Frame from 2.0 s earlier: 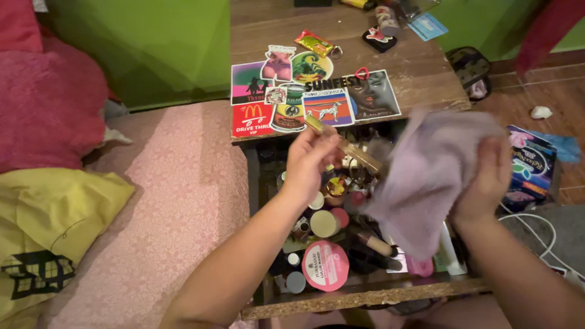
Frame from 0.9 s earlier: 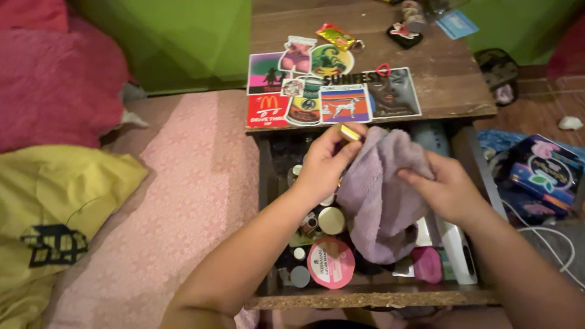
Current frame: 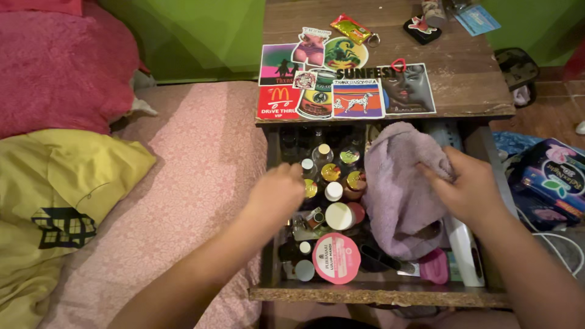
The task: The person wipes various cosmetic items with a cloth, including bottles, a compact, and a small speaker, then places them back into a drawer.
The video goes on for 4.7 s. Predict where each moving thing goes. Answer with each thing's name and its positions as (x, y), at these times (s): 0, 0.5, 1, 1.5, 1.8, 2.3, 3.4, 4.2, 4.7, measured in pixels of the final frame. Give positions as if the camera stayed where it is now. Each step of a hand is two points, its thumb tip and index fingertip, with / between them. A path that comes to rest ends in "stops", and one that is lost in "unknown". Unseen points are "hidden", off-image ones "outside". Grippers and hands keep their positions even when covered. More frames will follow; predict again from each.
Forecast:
purple cleaning cloth: (407, 190) (405, 187) (408, 187) (397, 200) (488, 198) (457, 178) (406, 181) (403, 182) (400, 183)
yellow and red sachet: (350, 29) (350, 29) (350, 29) (350, 29) (350, 29) (346, 31) (385, 177) (293, 161) hidden
left hand: (291, 195)/(291, 190) (296, 218)/(294, 218) (393, 183)/(383, 138) (416, 148)/(421, 143) (412, 77)/(413, 75) (340, 43)/(339, 31) (392, 162)/(396, 157) (287, 167)/(286, 163) (304, 180)/(291, 154)
right hand: (422, 169)/(431, 161) (433, 152)/(436, 142) (422, 179)/(433, 162) (435, 160)/(408, 162) (449, 157)/(417, 153) (501, 145)/(451, 135) (414, 168)/(413, 149) (427, 162)/(432, 136) (422, 167)/(428, 142)

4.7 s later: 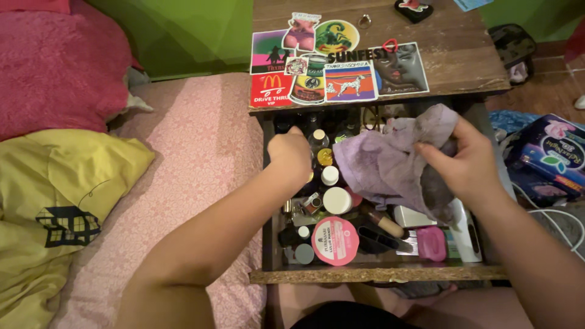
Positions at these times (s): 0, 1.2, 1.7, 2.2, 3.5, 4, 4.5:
purple cleaning cloth: (398, 164) (398, 159) (401, 158) (399, 159) (425, 160) (439, 160) (421, 147)
black compact with pink cartoon figure: (413, 9) (413, 9) (413, 9) (413, 9) (413, 9) (428, 14) (399, 123)
left hand: (304, 168)/(290, 143) (359, 77)/(350, 64) (369, 31)/(377, 18) (317, 183)/(322, 174) (400, 67)/(406, 60) (435, 24)/(420, 0) (402, 153)/(403, 101)
right hand: (420, 147)/(425, 122) (426, 147)/(432, 120) (429, 144)/(437, 119) (424, 141)/(430, 118) (478, 115)/(485, 103) (489, 117)/(498, 104) (446, 130)/(427, 111)

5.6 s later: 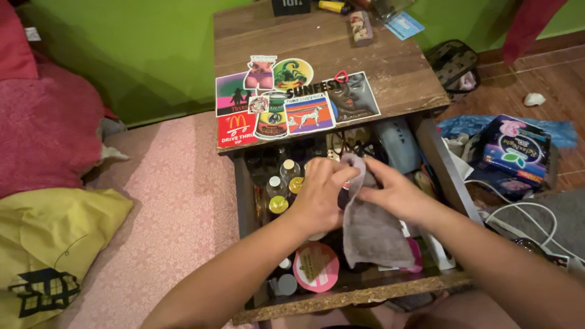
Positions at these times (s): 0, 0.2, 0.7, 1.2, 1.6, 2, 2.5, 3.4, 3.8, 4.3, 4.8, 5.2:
purple cleaning cloth: (373, 224) (369, 216) (429, 153) (411, 167) (411, 166) (409, 170) (412, 165) (422, 147) (403, 152) (403, 167) (404, 178) (408, 178)
black compact with pink cartoon figure: (345, 195) (345, 194) (352, 177) (364, 225) (364, 224) (364, 224) (363, 223) (363, 223) hidden hidden hidden hidden
small patterned cosmetic box: (360, 27) (360, 27) (360, 27) (360, 27) (360, 27) (360, 27) (360, 27) (369, 22) (383, 35) (360, 234) (372, 224) (369, 241)
left hand: (361, 206)/(355, 170) (364, 209)/(359, 170) (360, 198)/(351, 162) (366, 249)/(363, 222) (361, 241)/(357, 235) (354, 227)/(352, 225) (356, 160)/(355, 154) (383, 31)/(366, 29) (384, 52)/(372, 31) (363, 259)/(359, 225) (387, 261)/(369, 228) (350, 88)/(349, 86)
right hand: (362, 192)/(351, 169) (364, 177)/(358, 176) (474, 120)/(478, 101) (404, 140)/(409, 122) (402, 144)/(406, 126) (403, 145)/(406, 125) (399, 147)/(402, 127) (385, 157)/(386, 143) (428, 133)/(438, 108) (425, 126)/(425, 99) (408, 141)/(408, 115) (403, 145)/(407, 121)

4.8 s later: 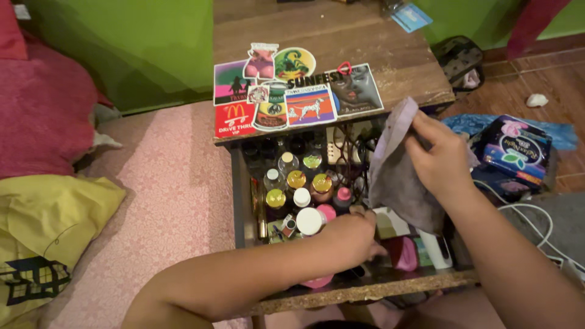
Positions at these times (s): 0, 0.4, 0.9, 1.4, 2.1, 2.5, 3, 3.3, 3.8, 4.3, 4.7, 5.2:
purple cleaning cloth: (402, 174) (406, 174) (408, 166) (410, 169) (395, 188) (396, 189) (391, 184) (392, 186) (387, 185) stops
small patterned cosmetic box: (367, 219) (364, 236) stops
bunch of yellow and black makeup pens: hidden hidden outside (353, 9) (357, 157) (353, 169) (339, 135) (340, 129) (346, 132) (349, 134) (358, 130) (359, 136)
left hand: (381, 256)/(365, 223) (351, 81)/(351, 78) (345, 10)/outside (352, 9)/(356, 5) (367, 165)/(364, 160) (364, 174)/(368, 167) (348, 137)/(351, 126) (345, 132)/(349, 127) (357, 142)/(360, 138) (362, 141)/(361, 143) (356, 138)/(362, 139) (362, 153)/(360, 123)
right hand: (408, 136)/(409, 110) (403, 141)/(408, 116) (409, 147)/(415, 124) (410, 147)/(418, 120) (383, 161)/(378, 138) (381, 167)/(375, 148) (364, 168)/(371, 132) (366, 163)/(371, 136) (366, 158)/(374, 130) (369, 160)/(377, 138) (379, 147)/(382, 132) (377, 151)/(377, 136)

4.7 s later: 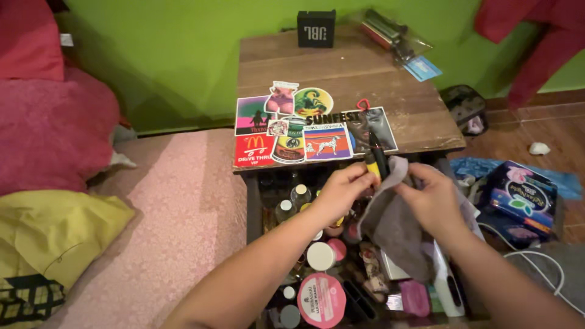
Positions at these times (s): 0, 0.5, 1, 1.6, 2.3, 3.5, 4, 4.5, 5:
purple cleaning cloth: (402, 219) (404, 219) (407, 215) (422, 202) (420, 207) (414, 213) (412, 216) (419, 216) (412, 215)
bunch of yellow and black makeup pens: (376, 167) (379, 173) (381, 192) (358, 257) (362, 283) hidden (364, 271) stops
red heart-shaped clip: (362, 104) (362, 104) (362, 104) (362, 104) (362, 104) (362, 104) (362, 104) (374, 99) (380, 234)
left hand: (373, 174)/(379, 175) (380, 190)/(379, 161) (387, 205)/(392, 178) (367, 266)/(354, 249) (366, 252)/(353, 252) (379, 280)/(367, 260) (374, 162)/(369, 160) (364, 107)/(372, 101) (362, 242)/(373, 239)
right hand: (395, 184)/(398, 170) (394, 188)/(394, 174) (410, 179)/(410, 165) (449, 159)/(454, 144) (441, 167)/(445, 152) (426, 179)/(428, 161) (421, 184)/(421, 160) (423, 179)/(427, 159) (421, 177)/(422, 156)

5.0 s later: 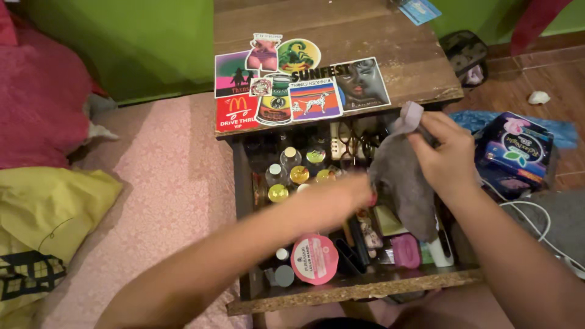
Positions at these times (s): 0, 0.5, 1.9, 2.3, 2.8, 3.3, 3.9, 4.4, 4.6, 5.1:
purple cleaning cloth: (404, 175) (401, 177) (400, 170) (379, 98) (379, 112) (418, 127) (390, 174) (388, 167) (388, 174) (394, 167)
red heart-shaped clip: (373, 196) (376, 242) hidden hidden hidden hidden hidden hidden hidden hidden
small black JBL speaker: outside outside outside outside outside (362, 97) (336, 146) (335, 145) (332, 143) (340, 144)
left hand: (354, 205)/(366, 202) (359, 242)/(373, 236) (316, 7)/outside outside outside (370, 95)/(362, 94) (324, 141)/(328, 130) (325, 134)/(341, 127) (320, 130)/(336, 120) (336, 139)/(335, 128)
right hand: (413, 135)/(413, 113) (408, 137)/(407, 117) (410, 142)/(422, 115) (381, 31)/(398, 3) (373, 50)/(380, 26) (385, 116)/(389, 93) (357, 168)/(355, 153) (362, 174)/(357, 165) (363, 177)/(361, 171) (371, 156)/(368, 148)

